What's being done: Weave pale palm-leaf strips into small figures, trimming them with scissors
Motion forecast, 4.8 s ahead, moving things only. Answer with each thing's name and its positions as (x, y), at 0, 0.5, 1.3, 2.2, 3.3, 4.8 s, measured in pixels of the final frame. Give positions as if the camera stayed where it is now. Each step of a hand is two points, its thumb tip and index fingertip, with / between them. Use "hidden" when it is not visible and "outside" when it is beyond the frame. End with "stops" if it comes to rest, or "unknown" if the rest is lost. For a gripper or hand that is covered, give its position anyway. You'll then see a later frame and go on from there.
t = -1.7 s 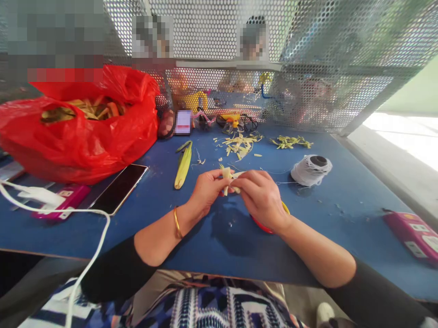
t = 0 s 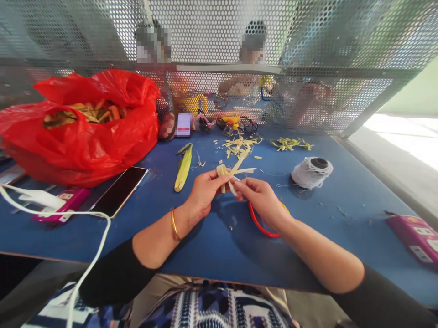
pale woven palm-leaf figure: (225, 176) (232, 180) (236, 181) (237, 193) (230, 178) (227, 175)
left hand: (236, 177)/(234, 173) (244, 181)/(240, 182) (242, 184)/(239, 182) (236, 193)/(239, 197) (246, 183)/(236, 189) (241, 179)/(234, 176)
right hand: (233, 183)/(236, 193) (241, 176)/(246, 179) (239, 182)/(243, 191) (239, 184)/(238, 188) (230, 200)/(225, 199) (232, 186)/(238, 200)

